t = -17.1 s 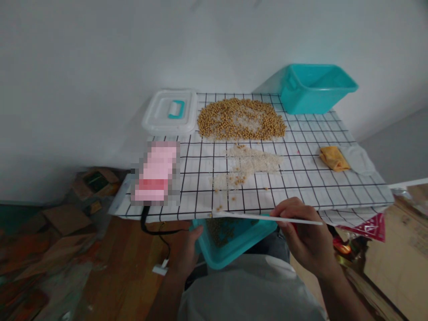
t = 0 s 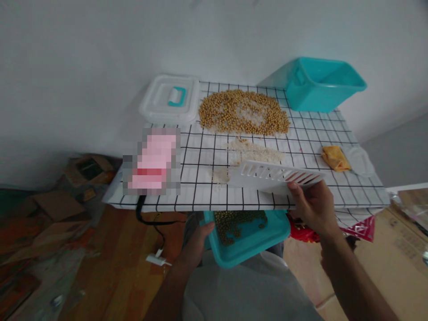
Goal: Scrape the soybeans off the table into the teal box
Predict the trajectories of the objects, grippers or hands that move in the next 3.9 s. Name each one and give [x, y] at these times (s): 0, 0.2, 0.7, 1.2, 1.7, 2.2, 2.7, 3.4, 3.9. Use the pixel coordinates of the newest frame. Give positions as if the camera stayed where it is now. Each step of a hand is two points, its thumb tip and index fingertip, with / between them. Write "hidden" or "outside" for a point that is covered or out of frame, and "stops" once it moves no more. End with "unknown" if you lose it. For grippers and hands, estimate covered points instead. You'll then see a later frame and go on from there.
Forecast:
white slotted plastic scraper: [276, 177] [280, 168] [274, 168] [282, 179] [288, 199] [283, 155] [282, 151] [286, 170] [284, 172]
right hand: [288, 184]/[291, 179] [294, 177]/[295, 171] [287, 174]/[288, 170] [293, 185]/[293, 181] [298, 206]/[298, 205] [298, 164]/[300, 162] [295, 158]/[296, 156] [298, 176]/[300, 175] [298, 178]/[299, 177]

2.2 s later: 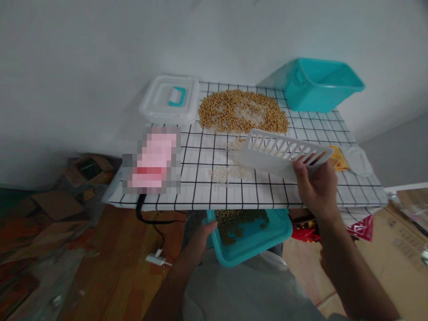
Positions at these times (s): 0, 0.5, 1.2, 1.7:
white slotted plastic scraper: [282, 154] [281, 151] [286, 170] [283, 171]
right hand: [297, 163]/[299, 161] [295, 157]/[296, 155] [297, 175]/[299, 174] [297, 177]/[298, 176]

